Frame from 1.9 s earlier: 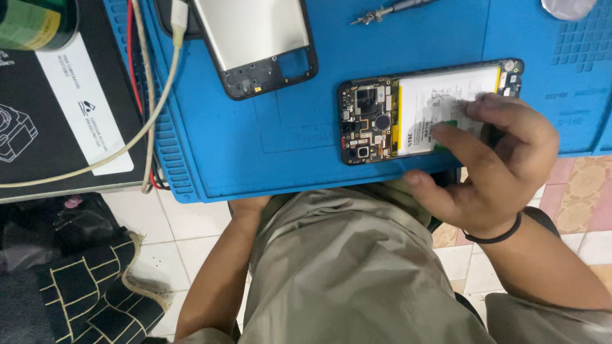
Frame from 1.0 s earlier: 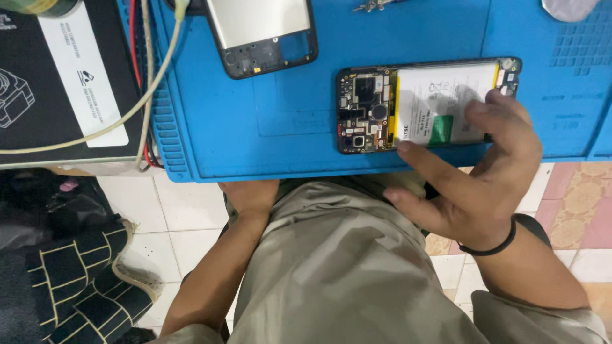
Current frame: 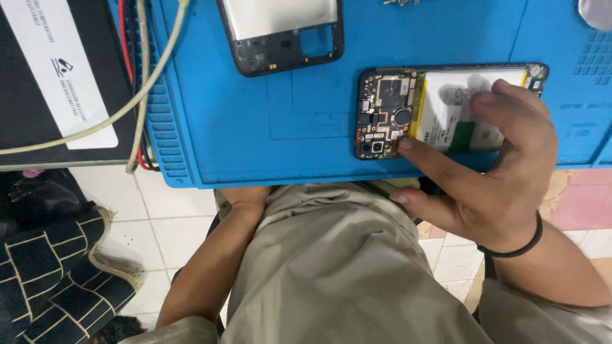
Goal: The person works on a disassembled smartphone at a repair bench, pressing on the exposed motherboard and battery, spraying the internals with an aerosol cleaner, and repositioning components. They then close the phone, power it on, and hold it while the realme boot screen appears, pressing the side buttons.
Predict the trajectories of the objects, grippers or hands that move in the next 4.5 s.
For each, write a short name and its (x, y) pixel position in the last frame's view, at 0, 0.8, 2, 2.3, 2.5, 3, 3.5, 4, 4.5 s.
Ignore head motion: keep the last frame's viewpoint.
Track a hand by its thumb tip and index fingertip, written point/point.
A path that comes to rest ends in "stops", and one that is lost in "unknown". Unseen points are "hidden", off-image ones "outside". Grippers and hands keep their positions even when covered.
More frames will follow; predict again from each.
realme smartphone with exposed battery and motherboard: (447, 110) (447, 110) (447, 110) (447, 110) (447, 110) (447, 115) (484, 76) (505, 97) (556, 108)
left hand: (275, 139)/(247, 116) (279, 141)/(246, 115) (280, 143)/(245, 118) (278, 143)/(245, 118) (272, 140)/(243, 118) (276, 143)/(238, 116) (396, 243)/(382, 154) (443, 128)/(464, 52) (464, 144)/(490, 60)
right hand: (390, 196)/(414, 145) (398, 180)/(416, 144) (388, 189)/(413, 143) (388, 184)/(411, 137) (386, 185)/(412, 141) (448, 165)/(461, 64) (425, 135)/(534, 61) (495, 134)/(517, 53) (482, 123)/(514, 85)

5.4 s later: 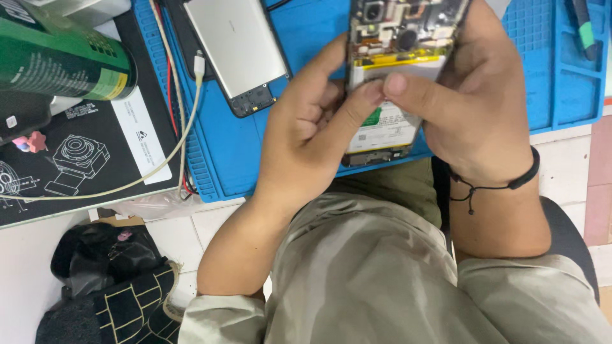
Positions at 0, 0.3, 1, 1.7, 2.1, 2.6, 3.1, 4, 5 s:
realme smartphone with exposed battery and motherboard: (397, 75) (380, 71) (400, 85) (414, 96) (435, 98) (427, 87) (409, 83) (416, 104) (436, 115)
left hand: (372, 95)/(359, 34) (377, 103)/(371, 59) (388, 133)/(383, 84) (396, 142)/(396, 97) (408, 154)/(404, 107) (401, 152)/(398, 92) (395, 152)/(386, 93) (393, 156)/(396, 103) (401, 174)/(407, 128)
right hand: (391, 78)/(410, 22) (405, 78)/(455, 18) (425, 83)/(466, 62) (436, 105)/(463, 40) (417, 118)/(432, 88) (410, 104)/(458, 35) (397, 117)/(424, 96) (432, 116)/(511, 36) (415, 142)/(445, 75)

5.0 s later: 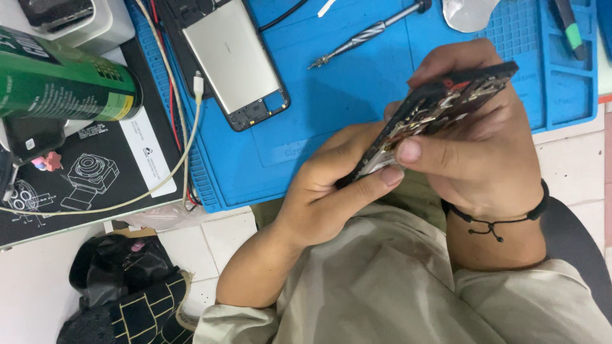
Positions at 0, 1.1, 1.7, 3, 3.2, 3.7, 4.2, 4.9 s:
realme smartphone with exposed battery and motherboard: (421, 122) (421, 124) (420, 124) (405, 115) (406, 115) (400, 119) (398, 116) (402, 129)
left hand: (393, 179)/(396, 135) (392, 182)/(394, 137) (393, 179)/(397, 127) (384, 167)/(384, 114) (384, 170)/(384, 115) (384, 172)/(378, 120) (382, 171)/(380, 122) (381, 183)/(380, 133)
right hand: (403, 149)/(429, 83) (407, 151)/(435, 106) (407, 142)/(443, 104) (393, 129)/(411, 88) (394, 131)/(412, 91) (388, 136)/(412, 82) (376, 138)/(405, 85) (389, 146)/(406, 98)

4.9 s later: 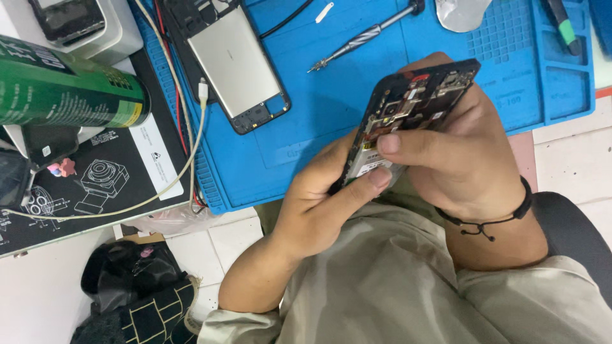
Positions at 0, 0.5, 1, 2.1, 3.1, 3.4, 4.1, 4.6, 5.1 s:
realme smartphone with exposed battery and motherboard: (400, 126) (357, 124) (371, 142) (354, 108) (365, 103) (365, 102) (372, 110) stops
left hand: (382, 180)/(379, 131) (345, 164)/(351, 115) (351, 180)/(363, 141) (380, 181)/(333, 94) (398, 189)/(355, 110) (400, 188)/(356, 108) (400, 192)/(362, 105) (398, 194)/(361, 107) (403, 192)/(365, 108)
right hand: (387, 142)/(402, 96) (404, 129)/(391, 86) (411, 139)/(399, 115) (390, 135)/(412, 71) (395, 124)/(427, 65) (399, 122)/(428, 70) (400, 124)/(429, 74) stops

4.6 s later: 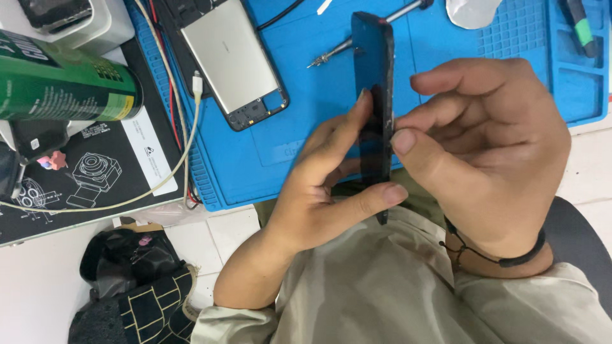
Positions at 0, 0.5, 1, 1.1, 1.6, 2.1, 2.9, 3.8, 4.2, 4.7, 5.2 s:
realme smartphone with exposed battery and motherboard: (376, 115) (375, 113) (376, 107) (377, 106) (374, 107) (373, 106) (373, 106) (377, 102) (381, 104) (380, 104) (377, 67)
left hand: (396, 199)/(361, 108) (402, 198)/(365, 110) (404, 199)/(367, 114) (404, 198)/(367, 114) (404, 196)/(367, 114) (403, 195)/(366, 113) (403, 193)/(366, 113) (406, 191)/(369, 111) (408, 191)/(371, 111) (407, 190)/(372, 112) (377, 148)/(310, 70)
right hand: (402, 129)/(435, 78) (405, 127)/(436, 80) (410, 131)/(440, 88) (409, 130)/(441, 88) (409, 130)/(439, 88) (408, 131)/(438, 87) (409, 130)/(436, 86) (413, 130)/(443, 85) (414, 130)/(444, 87) (415, 130)/(446, 85) (415, 112)/(416, 83)

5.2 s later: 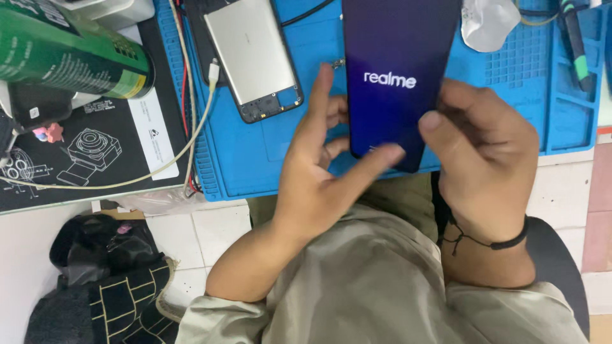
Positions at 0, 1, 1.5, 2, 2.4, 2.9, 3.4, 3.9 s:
realme smartphone with exposed battery and motherboard: (394, 76) (379, 70) (378, 69) (376, 70) (377, 72) (377, 71) (381, 74) (377, 78)
left hand: (386, 154)/(329, 71) (343, 118)/(335, 84) (341, 119)/(335, 88) (340, 119)/(335, 89) (340, 120)/(336, 92) (342, 120)/(338, 92) (348, 133)/(341, 94) (342, 129)/(337, 99)
right hand: (424, 123)/(427, 96) (417, 94)/(410, 74) (413, 92)/(408, 70) (411, 92)/(405, 67) (412, 94)/(408, 70) (403, 103)/(406, 56) (401, 102)/(406, 52) (396, 104)/(403, 60)

